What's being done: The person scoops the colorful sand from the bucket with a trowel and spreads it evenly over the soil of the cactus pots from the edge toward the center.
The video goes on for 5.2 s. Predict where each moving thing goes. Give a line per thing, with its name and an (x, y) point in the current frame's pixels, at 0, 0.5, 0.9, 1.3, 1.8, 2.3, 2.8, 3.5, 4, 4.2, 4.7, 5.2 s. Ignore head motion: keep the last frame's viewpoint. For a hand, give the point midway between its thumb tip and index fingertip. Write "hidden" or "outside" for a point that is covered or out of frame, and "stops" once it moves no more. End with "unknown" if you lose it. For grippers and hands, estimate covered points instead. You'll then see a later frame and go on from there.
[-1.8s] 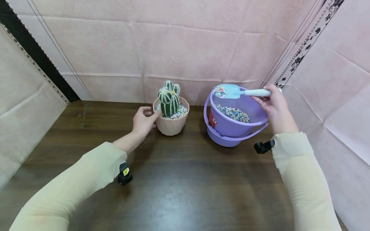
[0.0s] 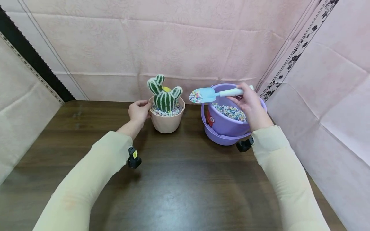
light blue trowel: (216, 94) (208, 96) (203, 96) (201, 95) (201, 93) (197, 89) (195, 88) (194, 86) (191, 88) (195, 86) (220, 78) (243, 85)
right hand: (236, 86) (226, 86) (218, 85) (216, 83) (216, 81) (210, 79) (206, 78) (204, 77) (200, 78) (205, 76) (238, 70) (262, 76)

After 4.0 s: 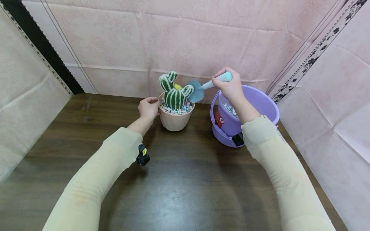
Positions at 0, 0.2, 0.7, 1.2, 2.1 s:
light blue trowel: (203, 87) (207, 85) (234, 79) (257, 87) (255, 111)
right hand: (213, 78) (218, 76) (254, 70) (278, 78) (265, 100)

